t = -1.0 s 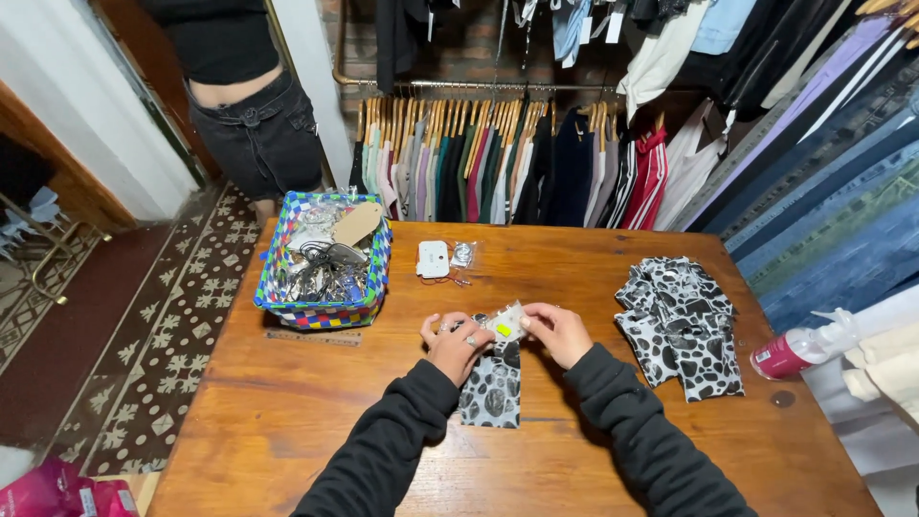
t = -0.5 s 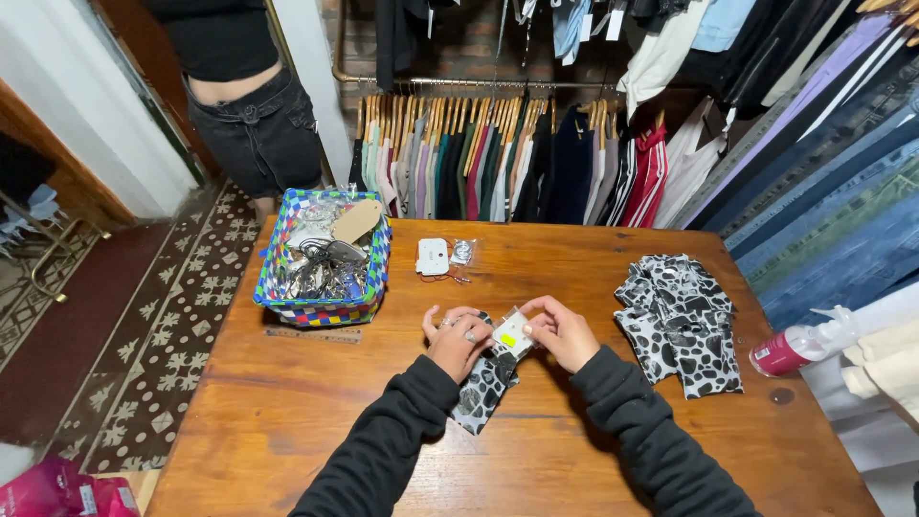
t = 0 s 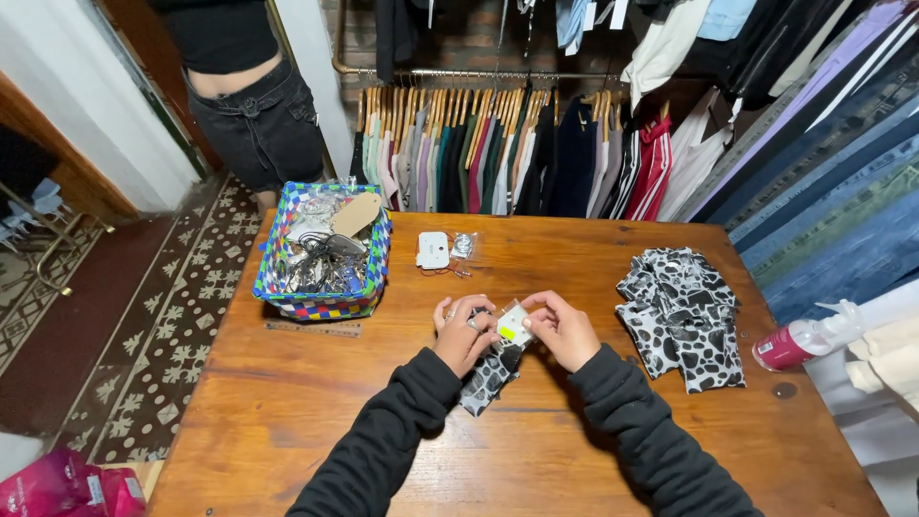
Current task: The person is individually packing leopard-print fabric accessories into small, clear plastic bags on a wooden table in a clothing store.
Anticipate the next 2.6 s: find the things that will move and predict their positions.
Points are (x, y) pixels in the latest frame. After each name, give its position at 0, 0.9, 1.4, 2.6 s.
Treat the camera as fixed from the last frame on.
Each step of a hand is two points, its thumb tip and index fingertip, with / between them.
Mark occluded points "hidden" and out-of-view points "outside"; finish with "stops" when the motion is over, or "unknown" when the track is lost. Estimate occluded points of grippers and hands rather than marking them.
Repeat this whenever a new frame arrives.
black-and-white animal-print plastic bag: (488, 372) (481, 373) (487, 375) (494, 398)
small white accessory packet with yellow sticker: (513, 327) (496, 359) (501, 356) (511, 369)
right hand: (526, 321)/(522, 304) (511, 347)/(506, 333) (513, 345)/(507, 328) (525, 349)/(513, 335)

